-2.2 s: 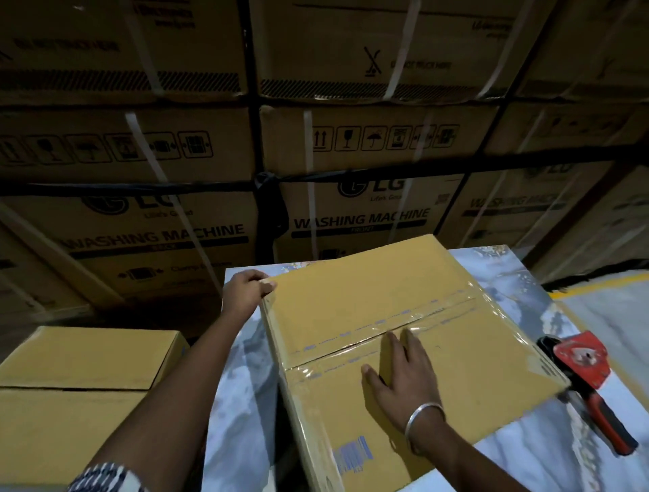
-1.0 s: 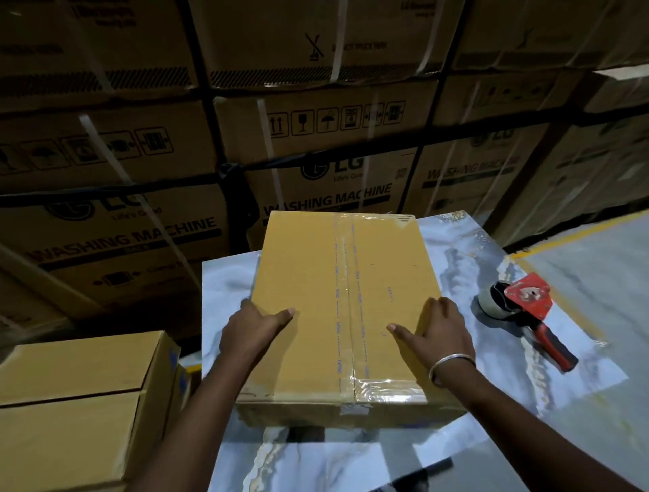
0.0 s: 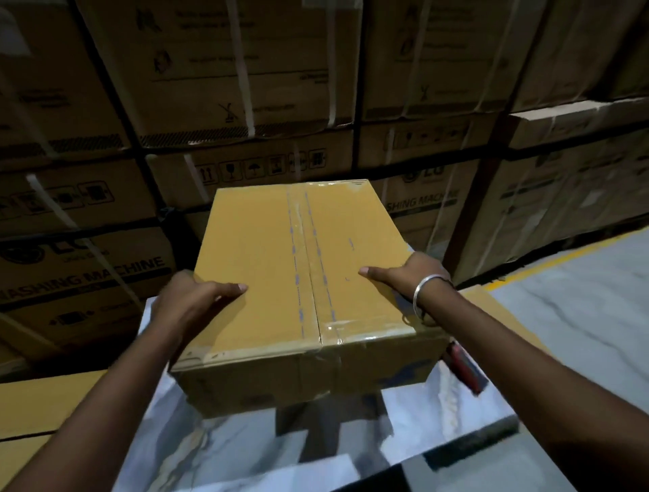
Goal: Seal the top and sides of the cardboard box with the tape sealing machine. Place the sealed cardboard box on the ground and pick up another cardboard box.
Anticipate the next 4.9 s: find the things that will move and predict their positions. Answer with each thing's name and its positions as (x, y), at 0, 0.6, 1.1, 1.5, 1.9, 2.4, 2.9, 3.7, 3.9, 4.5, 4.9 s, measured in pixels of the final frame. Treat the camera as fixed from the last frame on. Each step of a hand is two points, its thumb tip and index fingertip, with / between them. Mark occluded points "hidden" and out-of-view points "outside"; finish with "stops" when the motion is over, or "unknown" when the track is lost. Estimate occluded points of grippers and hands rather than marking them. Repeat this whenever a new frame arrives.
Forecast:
yellow cardboard box: (309, 284) (529, 226) (588, 221) (554, 263) (524, 300) (503, 311) (496, 318) (499, 315) (490, 306) stops
left hand: (247, 282)/(220, 289) (504, 219)/(457, 217) (551, 214)/(518, 216) (532, 269)/(500, 266) (509, 320)/(493, 316) (502, 336)/(473, 326) (500, 353)/(466, 343) (507, 350)/(481, 337) (522, 323)/(502, 311) (434, 330)/(415, 315) (302, 420)/(279, 409)
right hand: (362, 264)/(402, 279) (621, 212)/outside outside (602, 249)/(633, 261) (562, 291)/(587, 296) (553, 321)/(557, 314) (552, 328)/(551, 318) (553, 325)/(540, 318) (543, 311)/(533, 307) (457, 315)/(452, 316) (337, 382)/(334, 379)

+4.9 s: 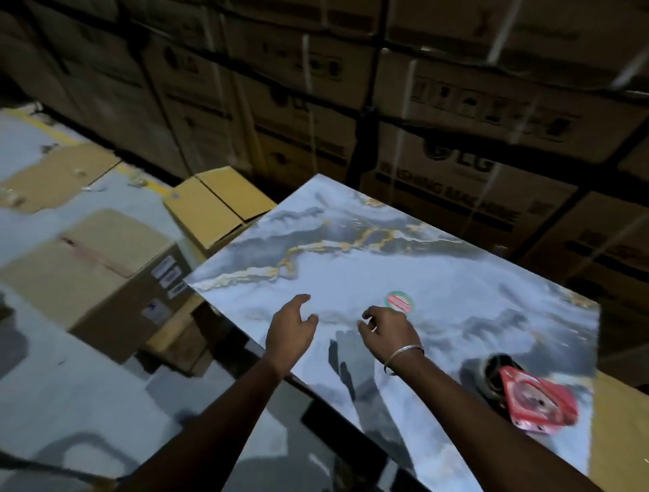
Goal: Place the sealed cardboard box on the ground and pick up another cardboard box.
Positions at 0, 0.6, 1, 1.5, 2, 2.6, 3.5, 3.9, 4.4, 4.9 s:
yellow cardboard box: (216, 206) (216, 206) (216, 206) (213, 197) (217, 206) (212, 172) (312, 202) (339, 244) (359, 270) (377, 279)
left hand: (314, 314)/(309, 295) (225, 241)/(221, 234) (211, 197)/(207, 194) (207, 207)/(197, 220) (213, 220)/(198, 236) (179, 167)/(172, 177) (269, 198)/(242, 207) (292, 234)/(270, 236) (321, 272)/(287, 249) (329, 276)/(303, 241)
right hand: (360, 322)/(362, 320) (275, 237)/(280, 239) (249, 191)/(255, 196) (249, 197)/(261, 196) (252, 204)/(271, 201) (230, 146)/(245, 149) (358, 216)/(394, 231) (378, 293)/(420, 305) (392, 309)/(422, 293) (392, 323)/(428, 312)

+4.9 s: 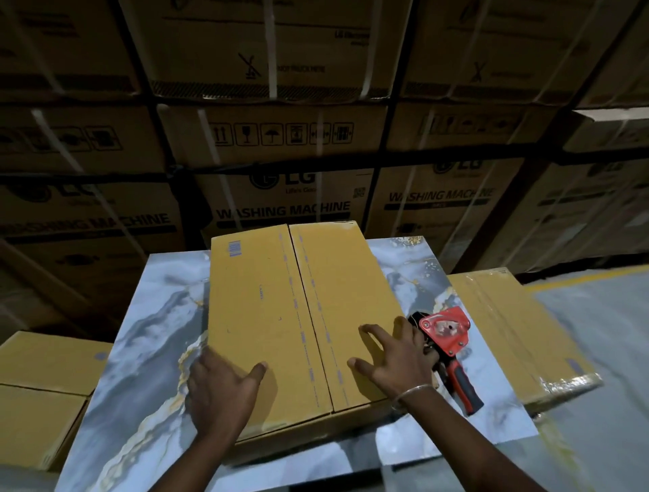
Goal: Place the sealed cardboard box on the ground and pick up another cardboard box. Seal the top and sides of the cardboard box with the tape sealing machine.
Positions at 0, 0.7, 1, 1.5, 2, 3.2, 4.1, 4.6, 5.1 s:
red and black tape dispenser: (445, 342) (441, 336) (437, 335) (425, 283) (342, 264) (330, 272) (322, 254) (314, 242) (310, 250)
left hand: (263, 364)/(206, 348) (320, 320)/(312, 292) (319, 321)/(312, 295) (326, 332)/(316, 304) (322, 339)/(314, 327) (284, 273)/(298, 285) (287, 248)/(286, 250) (291, 217)/(291, 222) (289, 228)/(290, 233)
right hand: (349, 361)/(364, 327) (437, 358)/(457, 362) (432, 353)/(447, 361) (426, 294)/(421, 313) (349, 272)/(334, 290) (335, 280)/(325, 309) (324, 260)/(312, 288) (314, 249)/(305, 276) (311, 255)/(304, 280)

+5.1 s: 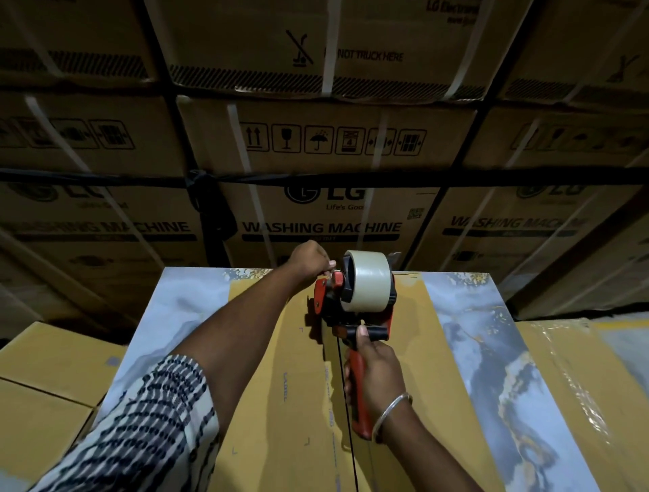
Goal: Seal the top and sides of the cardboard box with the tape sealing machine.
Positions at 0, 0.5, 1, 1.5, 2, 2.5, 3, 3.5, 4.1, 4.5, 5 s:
yellow cardboard box: (345, 391) (345, 391) (345, 391) (345, 391) (345, 391) (348, 375) (351, 388) (350, 362) (347, 359) (346, 349) (341, 331)
red and black tape dispenser: (357, 306) (350, 309) (348, 310) (351, 315) (354, 352) (347, 308) (362, 357) (356, 324) (376, 377) (371, 352) (390, 386)
left hand: (330, 266)/(331, 274) (327, 269)/(324, 267) (326, 275)/(322, 284) (325, 279)/(322, 288) (328, 310)/(344, 288) (327, 299)/(332, 259) (340, 309)/(345, 282) (334, 302)/(339, 275) (346, 307)/(351, 279) (341, 323)/(350, 293) (350, 307)/(356, 275)
right hand: (361, 325)/(348, 358) (352, 324)/(344, 361) (349, 326)/(346, 364) (354, 332)/(354, 372) (358, 373)/(367, 413) (355, 320)/(360, 351) (370, 377)/(376, 418) (365, 338)/(362, 370) (386, 404)/(398, 445) (379, 374)/(384, 408) (400, 417)/(408, 455)

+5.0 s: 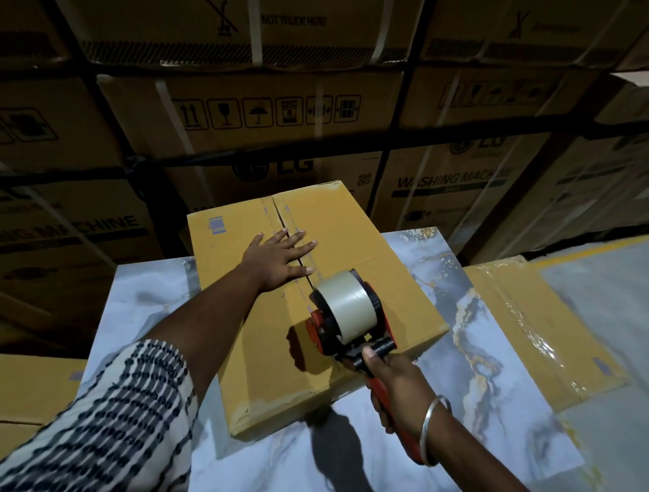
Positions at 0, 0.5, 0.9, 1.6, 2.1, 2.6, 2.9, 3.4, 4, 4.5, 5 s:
red and black tape dispenser: (352, 325) (349, 325) (376, 368) (389, 378) (398, 411) (404, 421) (405, 422) (400, 412) (399, 400) (439, 415) (456, 401)
left hand: (311, 269)/(313, 240) (323, 304)/(328, 273) (334, 307)/(339, 277) (351, 324)/(360, 298) (352, 324)/(361, 299) (364, 325)/(376, 312) (375, 360)/(378, 357) (373, 362)/(372, 354) (368, 363)/(367, 361) (368, 363)/(368, 356) (373, 359)/(407, 314)
right hand: (362, 347)/(373, 378) (360, 345)/(364, 374) (390, 399)/(406, 445) (398, 405)/(416, 449) (407, 440)/(408, 468) (424, 452)/(422, 486) (425, 454)/(422, 487) (421, 446)/(421, 476) (411, 431)/(423, 466) (449, 443)/(467, 486) (469, 438)/(468, 471)

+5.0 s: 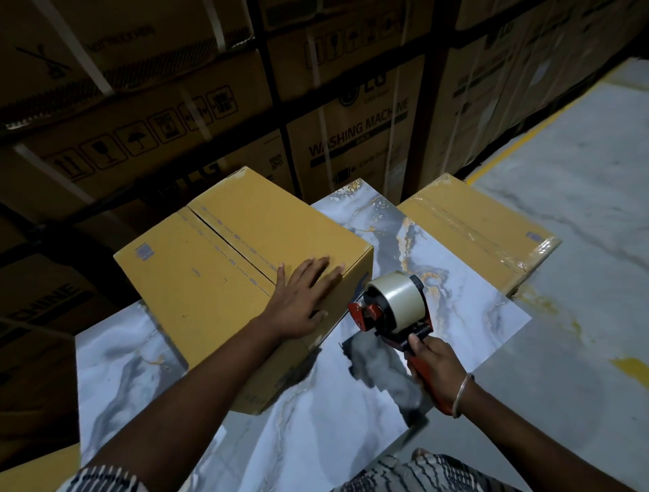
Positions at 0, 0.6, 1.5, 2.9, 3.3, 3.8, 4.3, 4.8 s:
yellow cardboard box: (241, 276) (241, 273) (309, 278) (319, 263) stops
red and black tape dispenser: (394, 312) (366, 284) (290, 259) (245, 328) (231, 327) (224, 323) (219, 325) (223, 314)
left hand: (325, 311)/(336, 261) (313, 306)/(297, 272) (291, 391)/(279, 347) (194, 378)/(211, 369) (192, 338)/(203, 343) (194, 346)/(203, 344) (183, 342)/(183, 354) (197, 334)/(202, 342)
right hand: (408, 336)/(424, 362) (375, 308)/(380, 328) (302, 265)/(307, 301) (264, 322)/(290, 352) (249, 330)/(276, 352) (240, 328)/(268, 353) (235, 332)/(263, 356) (237, 321)/(264, 348)

